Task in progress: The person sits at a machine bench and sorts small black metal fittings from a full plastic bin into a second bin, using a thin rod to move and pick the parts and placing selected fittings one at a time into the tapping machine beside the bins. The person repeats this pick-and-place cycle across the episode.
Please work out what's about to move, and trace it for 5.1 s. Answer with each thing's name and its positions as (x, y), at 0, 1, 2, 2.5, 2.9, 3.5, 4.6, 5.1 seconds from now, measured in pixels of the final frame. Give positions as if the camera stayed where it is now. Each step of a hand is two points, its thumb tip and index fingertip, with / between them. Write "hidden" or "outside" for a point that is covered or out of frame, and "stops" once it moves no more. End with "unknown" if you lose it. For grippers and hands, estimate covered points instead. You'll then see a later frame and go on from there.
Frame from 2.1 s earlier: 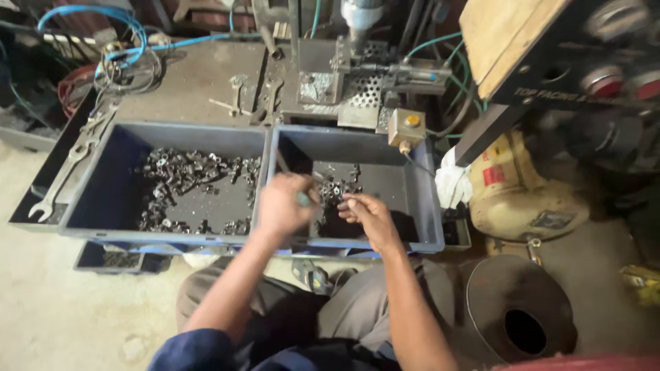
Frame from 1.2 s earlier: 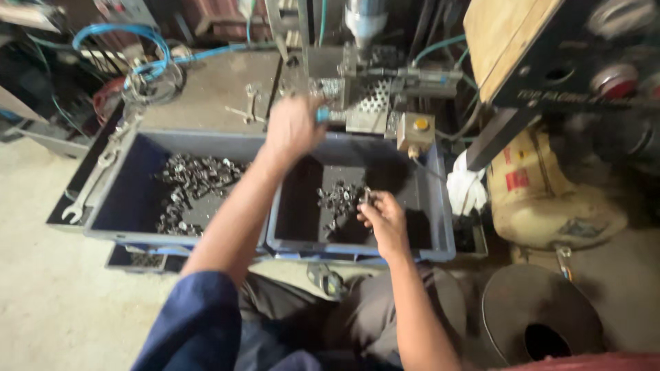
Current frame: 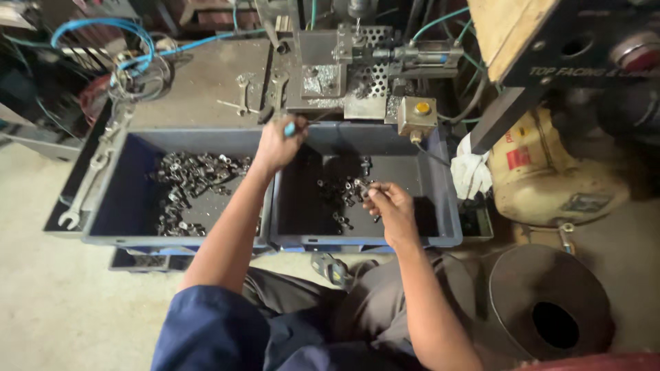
thin metal rod with blue handle: (308, 122) (309, 136) (312, 147) (314, 141) (312, 140) (234, 156) (228, 158) (315, 182)
small black metal fitting: (364, 189) (370, 62) hidden hidden hidden hidden hidden hidden
left hand: (306, 131)/(304, 122) (301, 155)/(304, 139) (304, 166)/(306, 149) (306, 163)/(309, 144) (307, 161)/(308, 143) (242, 177)/(241, 182) (236, 179)/(235, 179) (341, 209)/(338, 189)
right hand: (374, 192)/(372, 188) (375, 52)/(378, 54) (410, 123)/(418, 107) (288, 175)/(307, 123) (323, 224)/(332, 193) (334, 218)/(342, 194) (336, 222)/(358, 186) (369, 199)/(358, 200)

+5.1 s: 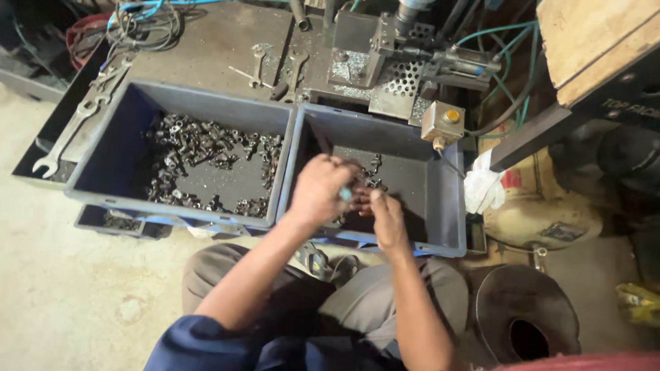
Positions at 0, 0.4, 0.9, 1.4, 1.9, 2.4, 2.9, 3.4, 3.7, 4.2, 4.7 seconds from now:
thin metal rod with blue handle: (330, 165) (372, 174) (367, 67) (398, 51) (371, 61) (400, 47) (335, 131) stops
small black metal fitting: (359, 185) (381, 189) (368, 187) (365, 190) (365, 188) (366, 189) (374, 186) (409, 65) (406, 55) (407, 55) hidden
left hand: (352, 197)/(354, 177) (362, 221)/(380, 189) (365, 69)/(366, 64) (383, 52)/(381, 53) (363, 73)/(358, 66) (387, 61)/(387, 55) (323, 149)/(327, 132) stops
right hand: (378, 191)/(365, 190) (385, 191)/(379, 185) (369, 195)/(376, 185) (368, 196)/(371, 192) (374, 191)/(374, 189) (371, 194)/(370, 192) (380, 186)/(380, 184) (413, 63)/(417, 62) (411, 46)/(414, 47) (413, 41)/(414, 43) (438, 108)/(449, 96)

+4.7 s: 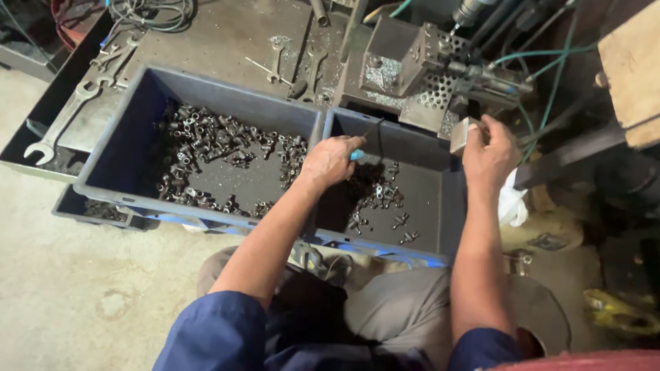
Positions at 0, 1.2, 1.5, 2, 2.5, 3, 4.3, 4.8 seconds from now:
thin metal rod with blue handle: (367, 137) (236, 121) (214, 120) (221, 122) (228, 123) (216, 120) (440, 68) (398, 97)
small black metal fitting: hidden hidden hidden hidden hidden (252, 151) (412, 201) (400, 200)
left hand: (349, 162)/(360, 140) (235, 136)/(240, 127) (220, 151)/(218, 154) (226, 151)/(224, 157) (229, 151)/(226, 156) (239, 154)/(232, 149) (429, 66)/(430, 64) (394, 105)/(387, 101)
right hand: (472, 128)/(483, 117) (382, 223)/(428, 206) (384, 223)/(432, 207) (384, 222)/(423, 200) (399, 220)/(432, 195) (387, 220)/(403, 197) (403, 209)/(412, 191) (405, 211)/(407, 202)

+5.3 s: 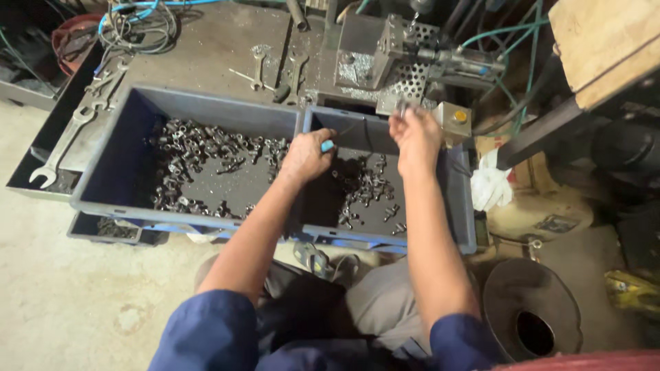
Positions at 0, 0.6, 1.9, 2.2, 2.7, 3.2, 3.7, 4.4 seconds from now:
thin metal rod with blue handle: (343, 132) (346, 131) (345, 130) (287, 119) (249, 132) (246, 128) (250, 132) (293, 147)
small black metal fitting: (403, 107) (411, 57) hidden hidden hidden hidden hidden hidden
left hand: (333, 148)/(334, 134) (334, 145)/(337, 131) (332, 148)/(338, 132) (287, 137)/(292, 124) (249, 162)/(248, 166) (245, 152)/(243, 153) (248, 157)/(245, 162) (328, 182)/(325, 175)
right hand: (409, 111)/(411, 107) (413, 48)/(416, 44) (353, 214)/(359, 192) (350, 214)/(359, 195) (351, 213)/(358, 196) (352, 213)/(360, 197) (353, 213)/(360, 196) (361, 210)/(368, 191)

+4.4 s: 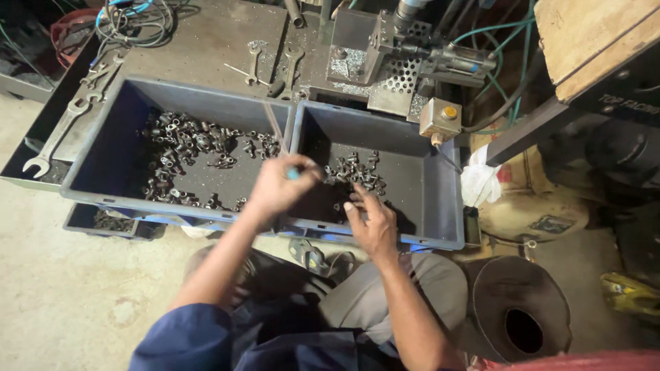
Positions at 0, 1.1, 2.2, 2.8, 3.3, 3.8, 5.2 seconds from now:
thin metal rod with blue handle: (280, 140) (344, 135) (330, 138) (339, 141) stops
small black metal fitting: (324, 175) (363, 189) (358, 189) (394, 72) (412, 79) (406, 51) hidden
left hand: (315, 176)/(313, 169) (345, 144)/(354, 124) (321, 148)/(321, 137) (323, 154)/(325, 141) stops
right hand: (348, 205)/(356, 186) (368, 196)/(368, 188) (367, 196)/(366, 188) (401, 63)/(401, 64) (419, 77)/(423, 76) (413, 39)/(415, 42) (342, 170)/(359, 139)

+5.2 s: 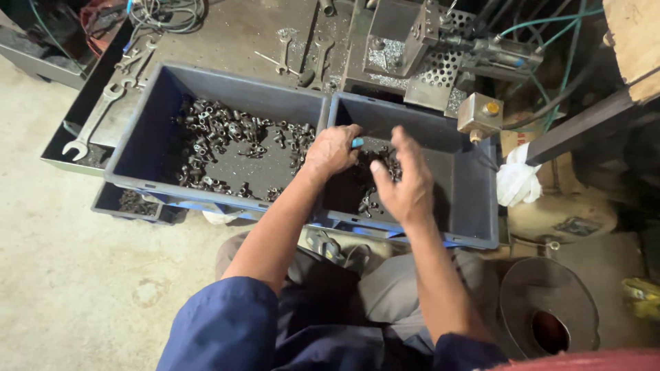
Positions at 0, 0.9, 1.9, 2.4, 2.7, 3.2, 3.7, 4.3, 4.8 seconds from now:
thin metal rod with blue handle: (370, 133) (244, 101) (344, 138) (362, 147) (374, 142) (390, 119) (443, 38) (405, 106) (375, 143)
small black metal fitting: hidden hidden (387, 178) (398, 176) (454, 168) (492, 175) (492, 175) (491, 175) (454, 94)
left hand: (357, 149)/(358, 134) (243, 131)/(244, 126) (381, 176)/(376, 171) (394, 182)/(395, 170) (376, 182)/(367, 135) (400, 129)/(400, 117) (433, 36)/(430, 36) (387, 108)/(386, 100) (355, 155)/(361, 139)
right hand: (380, 167)/(400, 136) (379, 199)/(386, 181) (383, 196)/(397, 171) (394, 187)/(396, 169) (450, 176)/(457, 164) (495, 183)/(499, 182) (494, 182)/(497, 181) (494, 183)/(496, 180) (463, 98)/(463, 91)

